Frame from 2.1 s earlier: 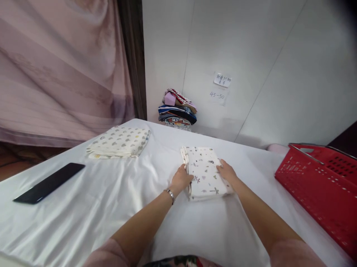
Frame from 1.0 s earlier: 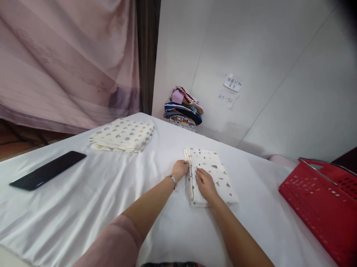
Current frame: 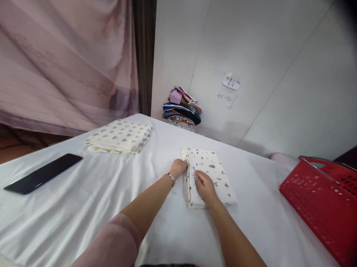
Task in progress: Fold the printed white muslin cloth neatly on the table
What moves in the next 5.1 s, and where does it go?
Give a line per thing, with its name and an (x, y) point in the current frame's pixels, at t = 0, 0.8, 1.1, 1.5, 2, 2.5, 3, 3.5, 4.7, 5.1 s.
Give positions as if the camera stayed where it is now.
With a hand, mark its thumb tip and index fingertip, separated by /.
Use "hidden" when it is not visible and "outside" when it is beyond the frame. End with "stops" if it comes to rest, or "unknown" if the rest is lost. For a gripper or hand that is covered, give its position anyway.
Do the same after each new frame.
left hand: (186, 165)/(186, 168) (185, 156)/(185, 158) (184, 157)/(184, 159) (183, 154)/(183, 158) (184, 154)/(183, 157) (182, 151)/(182, 154) (189, 151)/(185, 153) (185, 151)/(183, 152) (186, 150)/(183, 153) (189, 159)/(185, 161)
right hand: (197, 178)/(193, 173) (196, 179)/(192, 174) (196, 179)/(192, 174) (186, 187)/(185, 173) (183, 191)/(179, 182) (183, 191)/(179, 184) (183, 190)/(179, 183) (183, 191)/(182, 175) (182, 192)/(183, 173) (192, 181)/(192, 166)

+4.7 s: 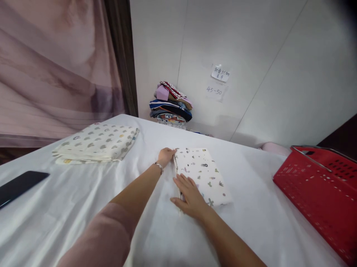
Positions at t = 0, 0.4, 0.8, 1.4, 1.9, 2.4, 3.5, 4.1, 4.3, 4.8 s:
white muslin cloth with small mixed prints: (200, 176) (200, 178) (198, 178) (199, 178) (199, 177) (197, 177) (197, 179) (196, 186) (196, 187) (198, 189)
left hand: (176, 151)/(173, 154) (180, 161)/(176, 164) (182, 165)/(178, 165) (181, 160)/(177, 163) (178, 158)/(176, 161) (176, 155)/(176, 156) (182, 173)/(181, 165) (175, 193)/(177, 181) (173, 195)/(173, 187) (167, 220)/(168, 212)
right hand: (172, 201)/(173, 179) (183, 187)/(183, 170) (210, 172)/(211, 161) (213, 172)/(214, 162) (213, 172)/(213, 164) (212, 173)/(212, 165) (212, 180)/(213, 171) (219, 208)/(218, 192) (219, 209)/(217, 192) (180, 223)/(174, 209)

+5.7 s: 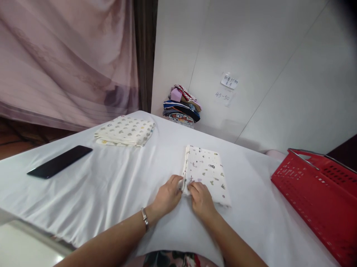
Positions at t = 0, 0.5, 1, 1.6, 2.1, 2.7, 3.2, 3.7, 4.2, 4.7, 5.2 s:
white muslin cloth with small mixed prints: (206, 173) (203, 171) (201, 171) (200, 172) (201, 172) (203, 172) (216, 172) (221, 171) (221, 170) (223, 171) (217, 172)
left hand: (177, 192)/(184, 181) (176, 192)/(186, 188) (184, 187)/(183, 190) (183, 188)/(183, 191) (183, 188)/(183, 190) (184, 186)/(182, 190) (186, 197)/(191, 191) (184, 195)/(186, 197) (190, 172)/(189, 170) (199, 160)/(199, 156) (192, 181)/(194, 182)
right hand: (194, 194)/(186, 189) (196, 196)/(190, 188) (201, 177)/(199, 169) (190, 153)/(193, 148) (187, 153)/(189, 148) (219, 182)/(223, 174) (238, 175)/(239, 167) (208, 178)/(209, 168) (223, 196)/(222, 183) (229, 205)/(229, 190) (246, 197)/(237, 183)

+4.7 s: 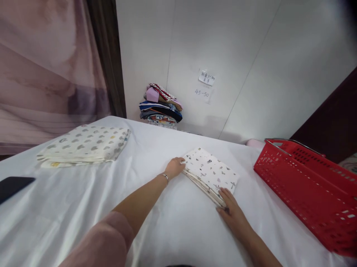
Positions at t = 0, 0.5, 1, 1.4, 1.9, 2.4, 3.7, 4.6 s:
left hand: (184, 165)/(185, 160) (178, 193)/(181, 192) (179, 189)/(180, 191) (181, 191)/(181, 194) (179, 192)/(181, 194) (177, 166)/(179, 166) (178, 156)/(180, 156) (176, 156)/(179, 157)
right hand: (220, 208)/(218, 191) (235, 195)/(225, 182) (185, 193)/(185, 193) (189, 190)/(186, 193) (186, 195)/(183, 195) (185, 200)/(181, 196) (183, 200)/(179, 192) (184, 200)/(179, 192)

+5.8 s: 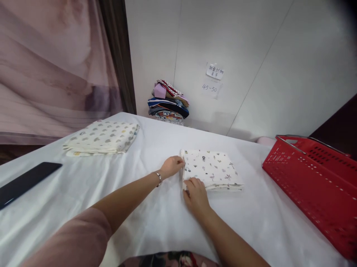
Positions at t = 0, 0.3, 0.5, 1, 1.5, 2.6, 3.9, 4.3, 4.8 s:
left hand: (184, 163)/(183, 166) (188, 165)/(183, 168) (185, 165)/(183, 168) (186, 163)/(183, 166) (188, 172)/(183, 174) (184, 176)/(184, 180) stops

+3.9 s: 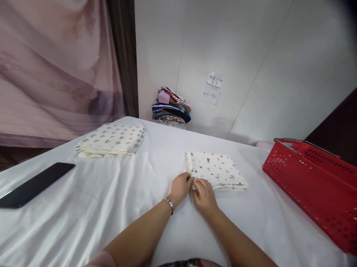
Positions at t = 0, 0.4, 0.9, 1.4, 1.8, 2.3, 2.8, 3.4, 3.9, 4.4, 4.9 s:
left hand: (192, 178)/(191, 182) (193, 178)/(192, 182) (193, 176)/(191, 181) (192, 173)/(190, 179) (195, 170)/(190, 176) (194, 164)/(189, 171) (194, 162)/(189, 168) (190, 157)/(187, 162) (191, 157)/(188, 160) (196, 168)/(188, 163) (196, 170)/(188, 160)
right hand: (197, 191)/(193, 186) (197, 191)/(192, 186) (197, 191)/(192, 187) (197, 191)/(192, 187) (197, 190)/(192, 186) (197, 191)/(192, 186) (197, 191)/(192, 186) (196, 191)/(192, 186) (196, 191)/(191, 185) (196, 192)/(190, 186) (219, 181)/(215, 174)

